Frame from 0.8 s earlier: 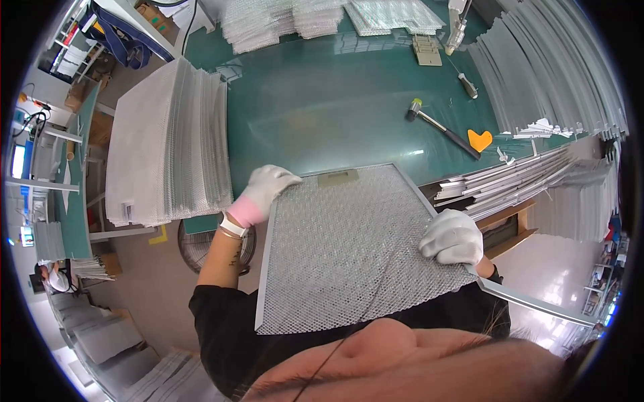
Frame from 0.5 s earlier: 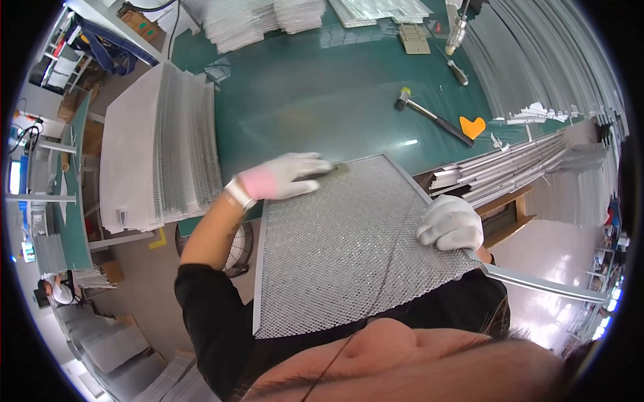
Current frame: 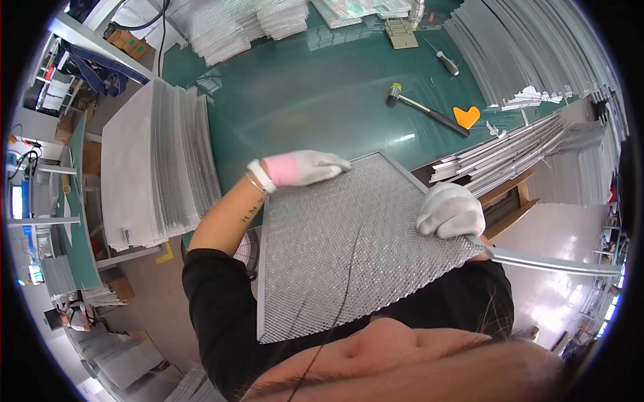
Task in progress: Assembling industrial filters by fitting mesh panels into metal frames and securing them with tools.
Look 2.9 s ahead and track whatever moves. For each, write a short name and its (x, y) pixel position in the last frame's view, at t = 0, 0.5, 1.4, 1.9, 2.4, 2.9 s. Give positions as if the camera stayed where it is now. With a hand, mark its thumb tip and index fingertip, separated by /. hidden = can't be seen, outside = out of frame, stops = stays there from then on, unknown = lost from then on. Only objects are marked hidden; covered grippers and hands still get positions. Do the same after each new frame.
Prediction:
metal-framed mesh filter panel: (347, 241) (296, 120) (352, 232) (323, 170) (293, 121) (293, 130)
left hand: (336, 169)/(344, 169) (196, 153)/(187, 141) (295, 224)/(309, 195) (257, 211)/(255, 194) (201, 141)/(187, 127) (211, 134)/(188, 114)
right hand: (450, 250)/(442, 235) (390, 66)/(397, 70) (449, 209)/(437, 198) (437, 109)/(427, 109) (390, 64)/(456, 6) (410, 70)/(349, 55)

